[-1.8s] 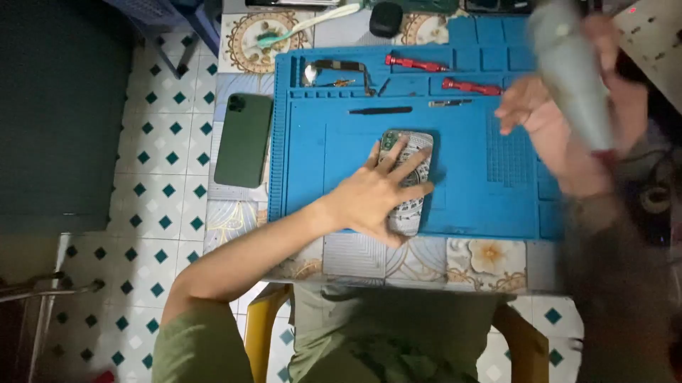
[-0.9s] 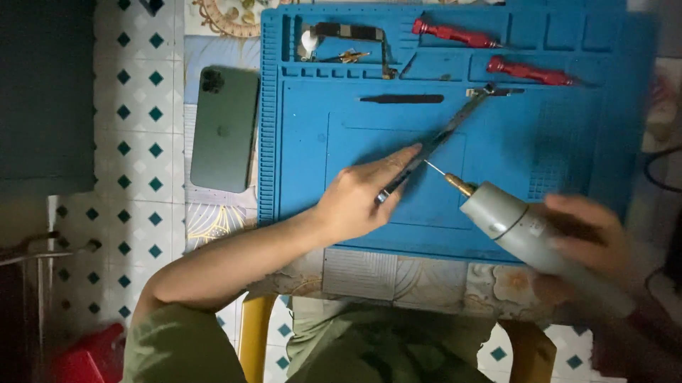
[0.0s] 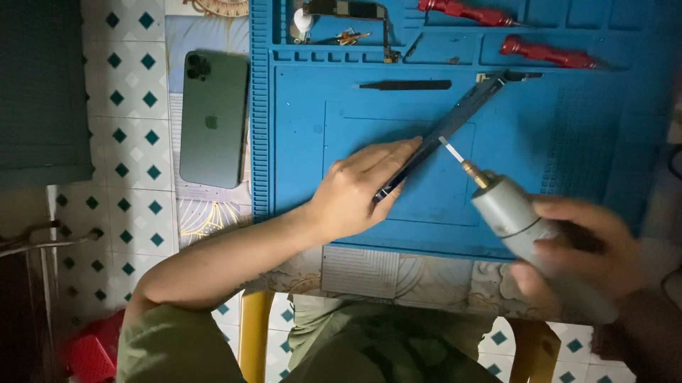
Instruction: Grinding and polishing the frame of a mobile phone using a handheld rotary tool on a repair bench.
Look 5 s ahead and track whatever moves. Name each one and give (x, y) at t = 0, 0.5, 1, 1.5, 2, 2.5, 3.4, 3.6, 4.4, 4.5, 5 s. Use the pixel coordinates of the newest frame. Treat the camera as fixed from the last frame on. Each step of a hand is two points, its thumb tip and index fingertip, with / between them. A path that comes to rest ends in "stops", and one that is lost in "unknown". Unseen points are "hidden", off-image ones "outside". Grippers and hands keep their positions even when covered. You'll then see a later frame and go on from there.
gray handheld rotary tool: (537, 243) (516, 256) (517, 254) (515, 255) (533, 243) (531, 242) (526, 244) (531, 242) (526, 247) stops
right hand: (518, 266)/(536, 256) (493, 273)/(516, 266) (498, 275)/(517, 268) (494, 273)/(518, 269) (510, 263)/(536, 257) (514, 259)/(538, 252) (503, 261)/(526, 254) (509, 257)/(533, 252) (503, 260)/(526, 258) (497, 260)/(525, 261) (497, 261)/(523, 263)

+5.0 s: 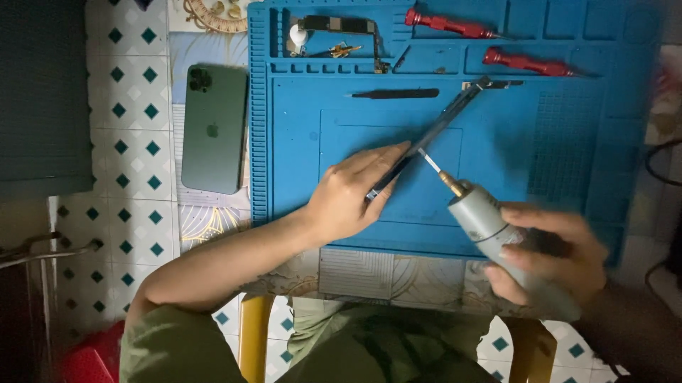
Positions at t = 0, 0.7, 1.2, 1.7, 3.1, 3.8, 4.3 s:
gray handheld rotary tool: (507, 248) (517, 238) (523, 230) (521, 230) (518, 237) stops
right hand: (485, 260)/(509, 260) (502, 258)/(522, 243) (507, 248)/(528, 235) (505, 249)/(526, 233) (499, 254)/(521, 243) stops

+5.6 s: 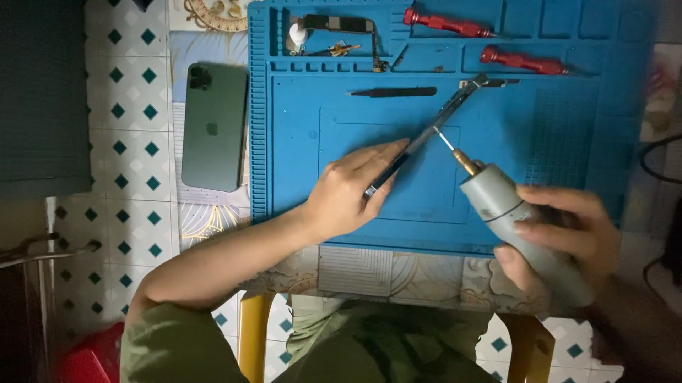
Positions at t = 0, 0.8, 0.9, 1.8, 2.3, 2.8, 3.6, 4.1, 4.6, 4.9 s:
gray handheld rotary tool: (519, 230) (525, 228) (514, 238) (517, 237) (524, 231) (523, 234) (525, 234) (517, 239) (513, 242) (506, 246)
right hand: (504, 248)/(525, 233) (505, 243)/(528, 228) (494, 255)/(519, 242) (500, 251)/(523, 240) (505, 251)/(528, 233) (503, 250)/(525, 235) (506, 250)/(528, 236) (496, 249)/(520, 240) (487, 255)/(502, 242) (484, 262)/(502, 250)

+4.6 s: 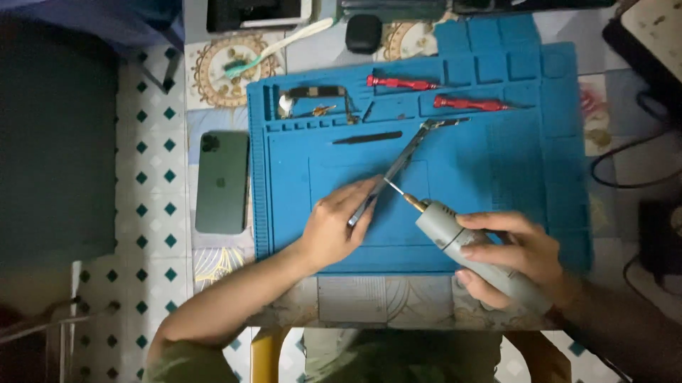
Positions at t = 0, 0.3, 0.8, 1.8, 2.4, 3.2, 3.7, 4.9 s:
gray handheld rotary tool: (478, 253) (475, 258) (479, 259) (478, 262) (474, 265) (480, 256) (478, 260) (540, 208)
left hand: (371, 206)/(380, 181) (372, 208)/(378, 180) (372, 208)/(379, 181) (374, 210)/(379, 181) (373, 209)/(378, 180) (373, 210)/(378, 180) (373, 208)/(380, 180) (359, 213)/(357, 188)
right hand: (461, 268)/(468, 253) (461, 276)/(470, 261) (460, 274)/(470, 259) (461, 275)/(471, 261) (460, 278)/(467, 263) (464, 270)/(475, 256) (465, 271)/(473, 258) (524, 227)/(548, 206)

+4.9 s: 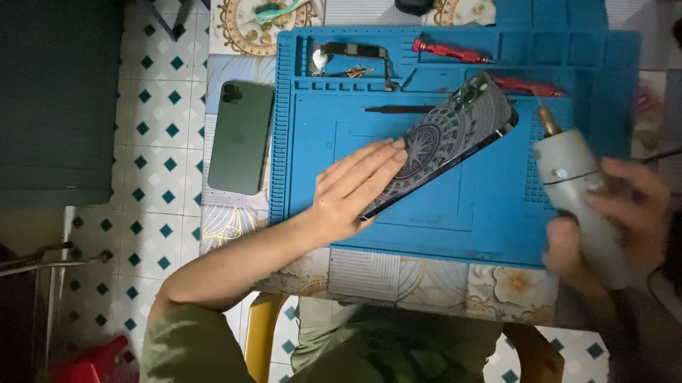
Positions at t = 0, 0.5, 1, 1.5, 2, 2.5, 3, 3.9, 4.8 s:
gray handheld rotary tool: (582, 205) (573, 204) (523, 226) (514, 227) (498, 240) (493, 250) (505, 241) (506, 242) (509, 235)
right hand: (559, 224)/(594, 204) (553, 225)/(575, 201) (523, 262)/(522, 242) (519, 256)/(513, 233) (507, 272)/(493, 248) (504, 281)/(489, 259) (514, 272)/(507, 247) (514, 271)/(504, 244) (516, 263)/(509, 236)

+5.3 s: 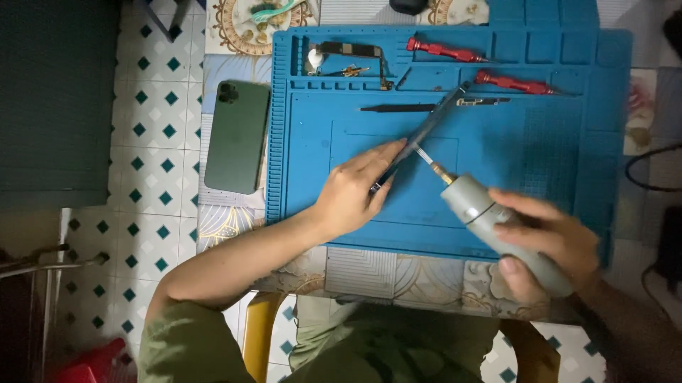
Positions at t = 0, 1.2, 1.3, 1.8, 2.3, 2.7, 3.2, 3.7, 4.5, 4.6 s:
gray handheld rotary tool: (501, 232) (516, 214) (516, 214) (513, 216) stops
right hand: (506, 258)/(500, 233) (520, 239)/(517, 212) (517, 243)/(515, 212) (516, 242)/(514, 216) (514, 244)/(510, 216) (514, 243)/(509, 214) (518, 237)/(513, 212) (518, 241)/(512, 212) stops

